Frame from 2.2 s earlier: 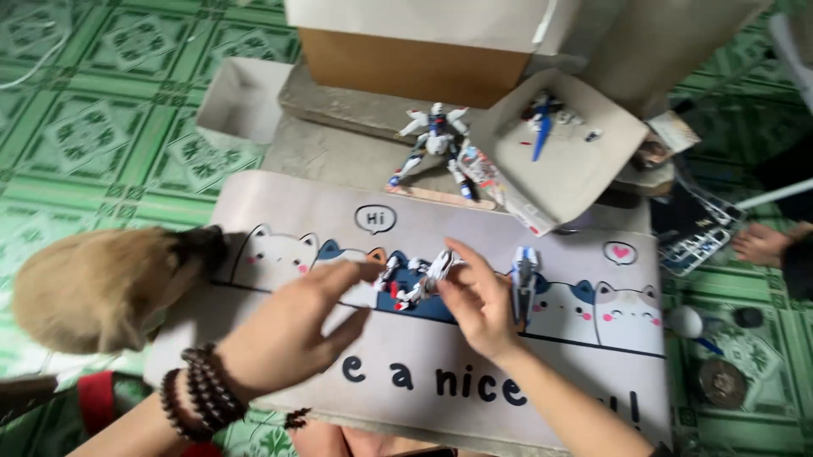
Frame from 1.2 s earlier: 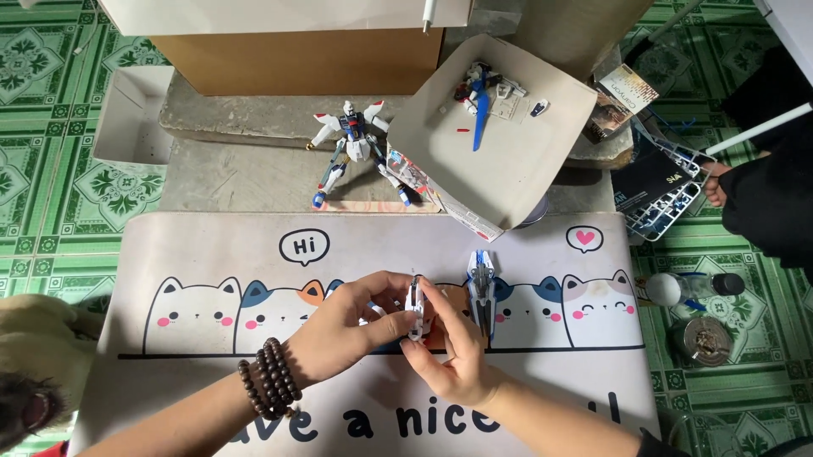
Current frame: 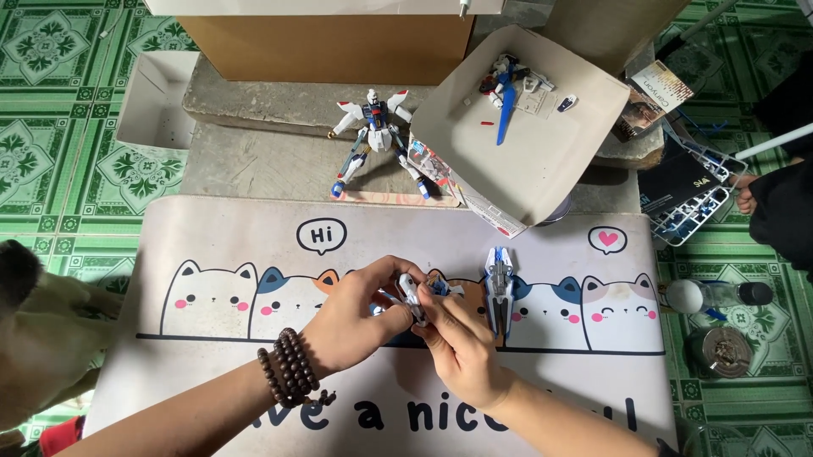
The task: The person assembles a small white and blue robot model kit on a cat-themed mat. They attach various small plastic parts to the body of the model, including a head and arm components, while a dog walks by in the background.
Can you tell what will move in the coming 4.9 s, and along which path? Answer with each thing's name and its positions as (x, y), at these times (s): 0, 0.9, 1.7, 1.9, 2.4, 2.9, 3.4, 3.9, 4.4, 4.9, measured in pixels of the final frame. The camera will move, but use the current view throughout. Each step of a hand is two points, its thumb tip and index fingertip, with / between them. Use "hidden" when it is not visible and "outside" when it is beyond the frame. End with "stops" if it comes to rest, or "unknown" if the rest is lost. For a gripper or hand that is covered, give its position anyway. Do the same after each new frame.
white robot model limb: (412, 298) (416, 297) (415, 301) (417, 302) (423, 307) (428, 309) (429, 304) (430, 304) (433, 306) (424, 298)
left hand: (404, 312)/(425, 285) (416, 309)/(427, 291) (417, 311)/(426, 306) (418, 312)/(429, 305) (422, 320)/(431, 300) (415, 316)/(425, 298) (421, 316)/(432, 286) (425, 312)/(432, 283) (430, 317)/(432, 298) (411, 299)/(430, 288)
right hand: (423, 324)/(423, 292) (442, 316)/(426, 286) (440, 323)/(430, 297) (450, 315)/(431, 297) (444, 323)/(440, 288) (443, 326)/(446, 305) (445, 322)/(449, 304) (441, 322)/(445, 302) (436, 320)/(440, 292) (427, 337)/(433, 287)

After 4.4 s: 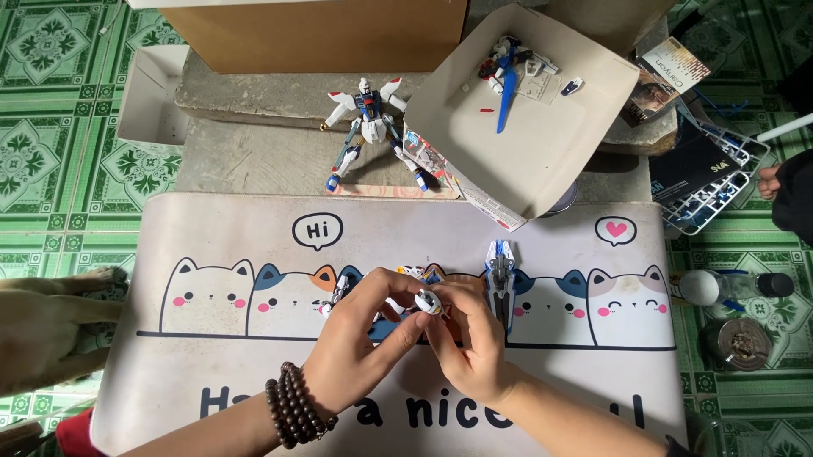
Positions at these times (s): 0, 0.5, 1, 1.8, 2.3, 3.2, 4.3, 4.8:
white robot model limb: (428, 303) (419, 295) (411, 290) (399, 305) (400, 305) (409, 306) (406, 304) (409, 312)
left hand: (423, 316)/(426, 295) (404, 297)/(426, 285) (406, 306)/(419, 268) (392, 312)/(406, 281) (402, 317)/(402, 285) (402, 318)/(417, 282) (405, 315)/(416, 288) (404, 322)/(422, 308)
right hand: (432, 318)/(436, 289) (422, 335)/(428, 283) (421, 322)/(425, 286) (423, 333)/(419, 313) (417, 328)/(417, 305) (434, 321)/(425, 307) (432, 321)/(422, 286) (434, 323)/(418, 300)

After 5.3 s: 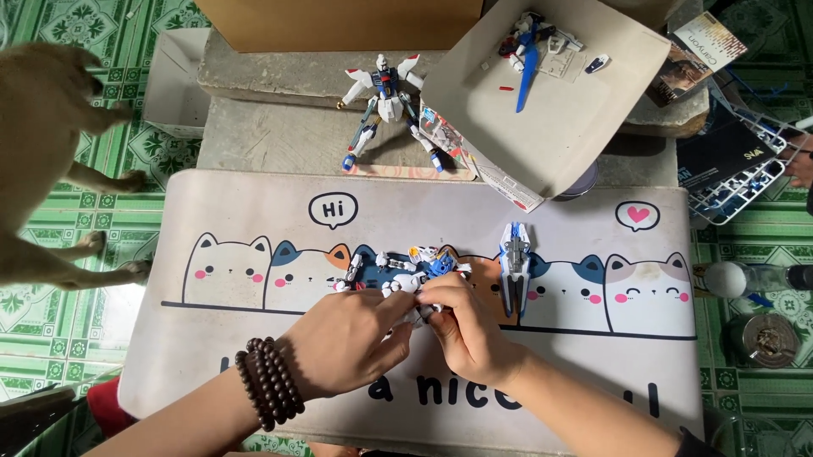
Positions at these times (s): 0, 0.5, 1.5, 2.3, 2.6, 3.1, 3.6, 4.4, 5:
white robot model limb: (414, 302) (418, 317) (425, 306) (453, 298) (439, 304) (432, 309) (428, 312) stops
left hand: (408, 334)/(400, 317) (415, 335)/(400, 322) (417, 313)/(422, 283) (421, 383)/(400, 381) (421, 314)/(431, 264) (423, 318)/(429, 292) (414, 320)/(418, 298) (407, 322)/(420, 300) (411, 322)/(421, 310)
right hand: (436, 315)/(424, 298) (434, 324)/(423, 316) (423, 315)/(427, 305) (445, 302)/(458, 292) (430, 311)/(444, 304) (424, 324)/(439, 312) (424, 323)/(431, 309) (426, 327)/(427, 319) (432, 323)/(429, 316)

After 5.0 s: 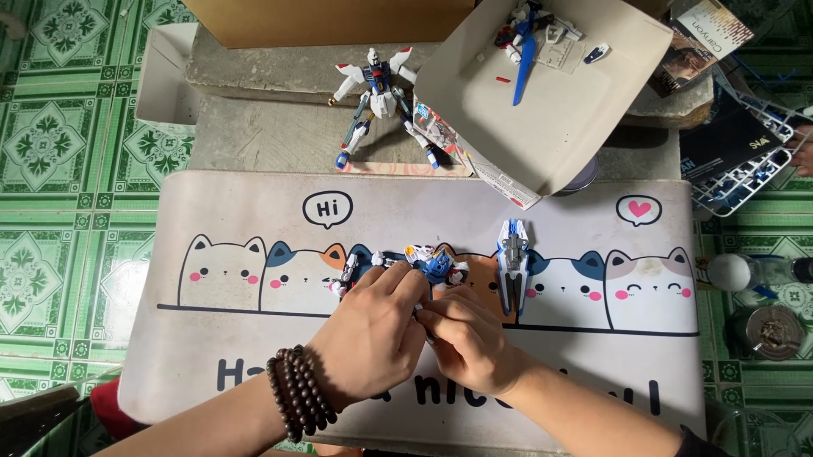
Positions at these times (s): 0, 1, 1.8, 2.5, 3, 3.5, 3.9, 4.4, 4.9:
white robot model limb: (422, 320) (417, 301) (422, 315) (432, 303) (475, 253) (476, 251) (452, 258) (437, 271) (429, 283)
left hand: (405, 324)/(415, 312) (404, 315)/(406, 282) (425, 329)/(414, 306) (389, 287)/(398, 279) (333, 267)/(338, 251) (398, 258)/(403, 242) (411, 251)/(398, 245) (408, 275)/(399, 264) (413, 286)/(404, 275)
right hand: (428, 324)/(423, 318) (427, 316)/(430, 290) (434, 324)/(423, 299) (437, 323)/(423, 301) (467, 276)/(483, 236) (468, 283)/(479, 237) (454, 292)/(460, 249) (417, 310)/(455, 238) (409, 326)/(439, 256)

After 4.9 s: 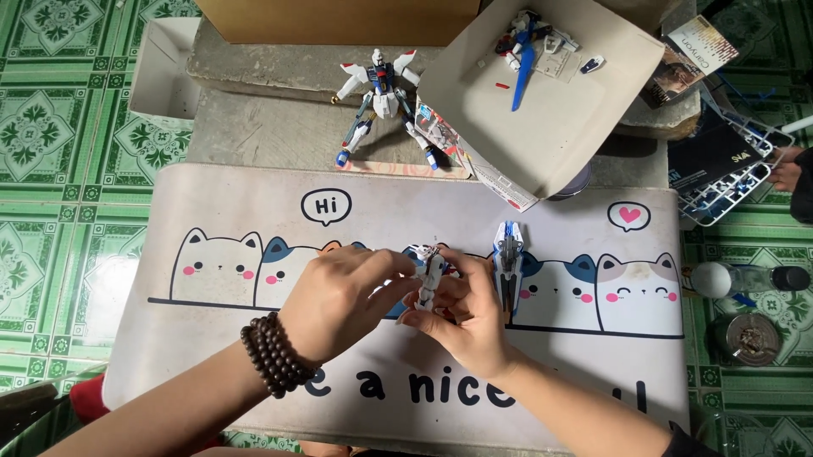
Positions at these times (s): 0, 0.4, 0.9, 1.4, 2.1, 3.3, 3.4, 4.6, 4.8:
left hand: (416, 283)/(407, 272) (416, 288)/(420, 273) (414, 293)/(419, 277) (415, 292)/(414, 287) (415, 300)/(407, 299) (426, 314)/(415, 280) (425, 315)/(415, 287) (413, 300)/(405, 292) (412, 296)/(408, 287)
right hand: (408, 324)/(440, 255) (418, 311)/(445, 251) (411, 310)/(444, 256) (408, 318)/(440, 267) (408, 317)/(437, 270) (435, 307)/(428, 259) (433, 309)/(426, 260) (421, 301)/(422, 259) (430, 293)/(416, 264)

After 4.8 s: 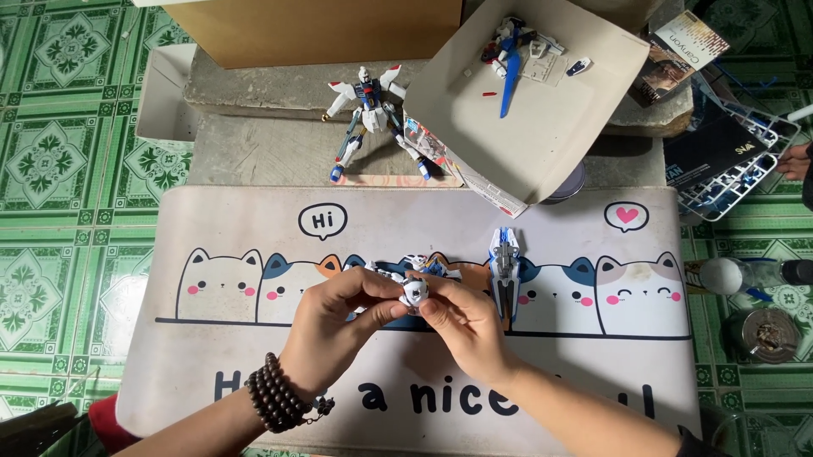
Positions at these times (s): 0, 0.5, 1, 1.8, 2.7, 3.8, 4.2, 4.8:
white robot model limb: (414, 293) (423, 296) (435, 290) (443, 299) (430, 298) (442, 286) (441, 281) (434, 290)
left hand: (405, 310)/(401, 300) (407, 311)/(408, 299) (419, 309)/(426, 293) (434, 311)/(432, 295) (419, 310)/(418, 297) (398, 297)/(398, 277) (398, 311)/(403, 289) (398, 303)/(400, 286)
right hand: (424, 305)/(410, 277) (432, 303)/(419, 284) (443, 295)/(432, 280) (454, 300)/(442, 291) (440, 305)/(431, 293) (448, 279)/(430, 284) (444, 287)/(429, 295) (439, 298)/(428, 283)

